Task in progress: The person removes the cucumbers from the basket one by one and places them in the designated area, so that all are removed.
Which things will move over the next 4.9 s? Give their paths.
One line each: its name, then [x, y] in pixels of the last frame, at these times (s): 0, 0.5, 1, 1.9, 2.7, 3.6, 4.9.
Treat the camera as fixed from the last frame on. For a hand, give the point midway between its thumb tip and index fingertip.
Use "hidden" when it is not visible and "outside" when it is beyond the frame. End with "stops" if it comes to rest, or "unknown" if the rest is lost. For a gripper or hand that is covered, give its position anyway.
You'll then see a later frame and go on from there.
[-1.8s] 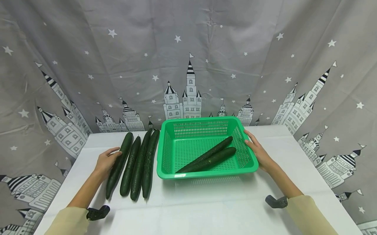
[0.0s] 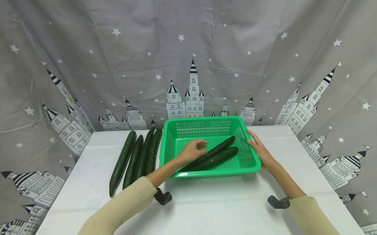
long dark green cucumber: [207, 155] [207, 155] [208, 154] [207, 146] [180, 127] [121, 148] [111, 164]
left hand: [201, 148] [206, 151] [206, 152] [204, 142] [176, 121] [117, 135] [108, 152]

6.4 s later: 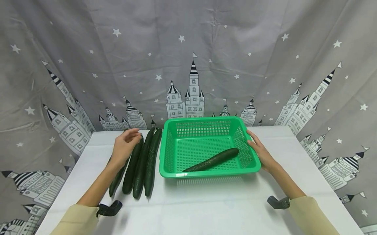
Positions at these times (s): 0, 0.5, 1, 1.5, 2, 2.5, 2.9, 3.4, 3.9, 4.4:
long dark green cucumber: [213, 161] [213, 161] [213, 161] [213, 161] [212, 161] [209, 158] [203, 148] [177, 132] [134, 141] [106, 149]
left hand: [134, 133] [178, 140] [201, 146] [207, 155] [207, 161] [206, 156] [203, 144] [178, 127] [135, 129] [106, 138]

